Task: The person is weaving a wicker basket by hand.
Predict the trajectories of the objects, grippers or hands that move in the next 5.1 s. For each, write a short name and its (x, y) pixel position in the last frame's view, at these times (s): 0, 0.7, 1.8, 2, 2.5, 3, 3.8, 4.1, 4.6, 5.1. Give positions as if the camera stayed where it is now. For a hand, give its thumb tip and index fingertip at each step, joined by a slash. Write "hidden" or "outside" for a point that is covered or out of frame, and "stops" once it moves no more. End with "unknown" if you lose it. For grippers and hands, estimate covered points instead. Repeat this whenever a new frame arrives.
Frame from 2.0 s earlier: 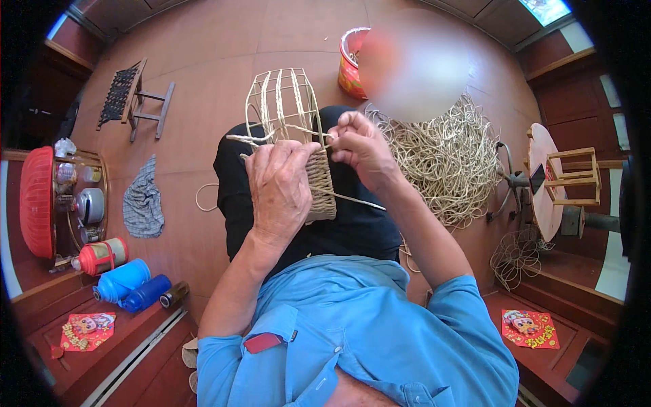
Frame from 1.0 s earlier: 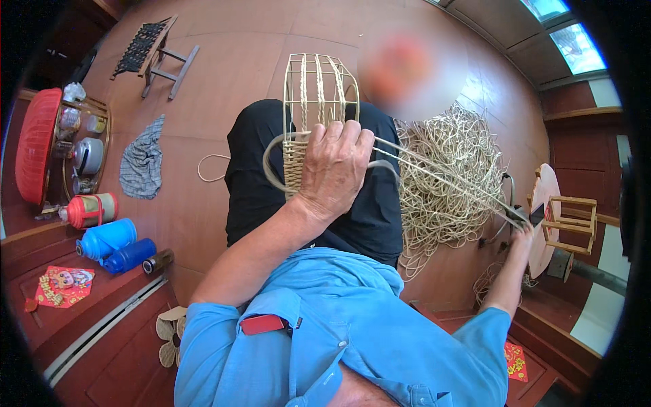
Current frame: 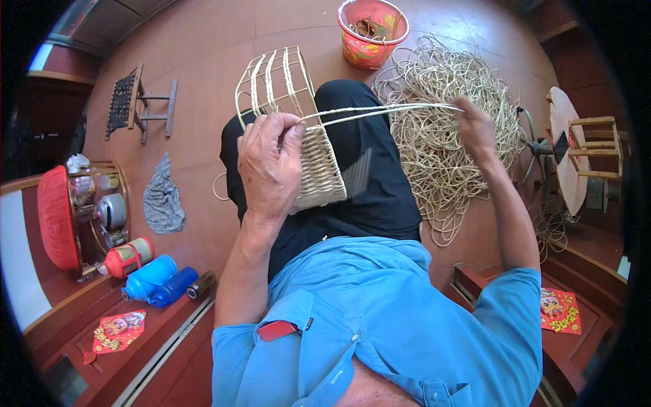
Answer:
wicker weaving strand: (381, 108) (344, 108) (358, 99) (357, 99) (356, 99) (352, 95) (406, 131) (441, 142) (418, 169) (340, 118)
left hand: (302, 127)/(296, 126) (300, 121)/(295, 118) (306, 141)/(325, 103) (302, 137)/(321, 101) (299, 139)/(317, 99) (285, 132)/(289, 103) (348, 126)/(349, 117) (349, 117)/(347, 114) (286, 113)/(295, 114) (281, 112)/(294, 118)
right hand: (456, 110)/(455, 104) (406, 149)/(404, 136) (332, 136)/(306, 98) (328, 138)/(307, 106) (321, 137)/(307, 113) (326, 125)/(314, 101) (462, 144)/(465, 132) (510, 171)/(512, 166) (522, 188)/(526, 180) (388, 136)/(385, 123)

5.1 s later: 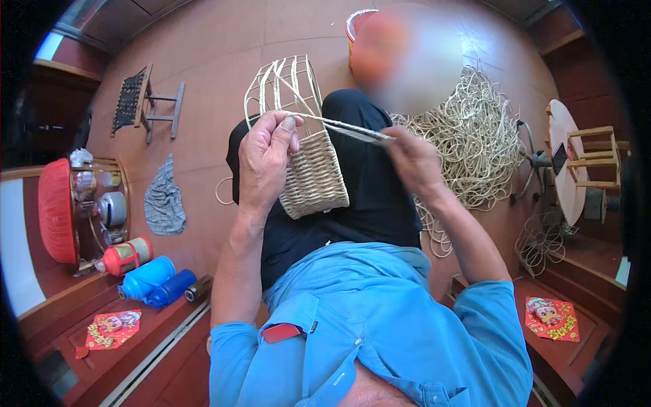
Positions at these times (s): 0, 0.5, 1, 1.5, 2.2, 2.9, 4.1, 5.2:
partly woven wicker basket: (301, 140) (305, 141) (304, 140) (304, 133) (296, 138) (298, 134) (295, 128) (293, 122)
wicker weaving strand: (346, 126) (357, 117) (321, 77) (349, 99) (271, 137) (356, 136) (219, 161) (178, 184)
left hand: (290, 117)/(302, 124) (291, 113)/(303, 118) (300, 89)/(303, 90) (308, 126)/(298, 78) (247, 148)/(242, 124) (256, 99)/(254, 81) (154, 168)/(157, 168) (105, 226)/(109, 228)
right hand: (391, 146)/(389, 133) (424, 154)/(416, 130) (335, 162)/(328, 124) (328, 155)/(330, 138) (319, 162)/(299, 134) (299, 182)/(294, 136) (270, 157)/(279, 153) (255, 156)/(264, 157)

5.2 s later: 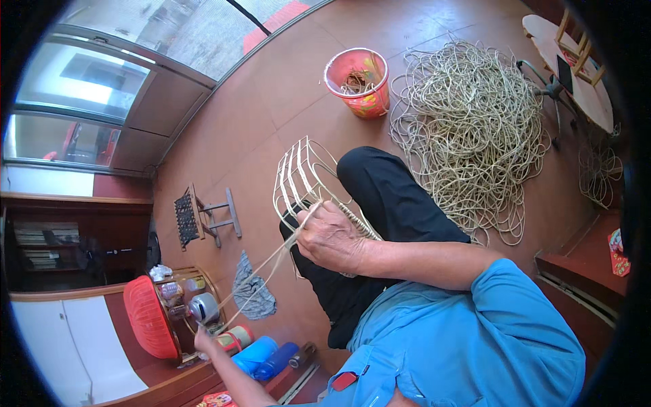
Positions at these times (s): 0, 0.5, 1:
wicker weaving strand: (259, 273) (265, 288) (282, 285)
left hand: (203, 320)/(207, 321) (202, 356)/(205, 359) (252, 305)/(250, 299)

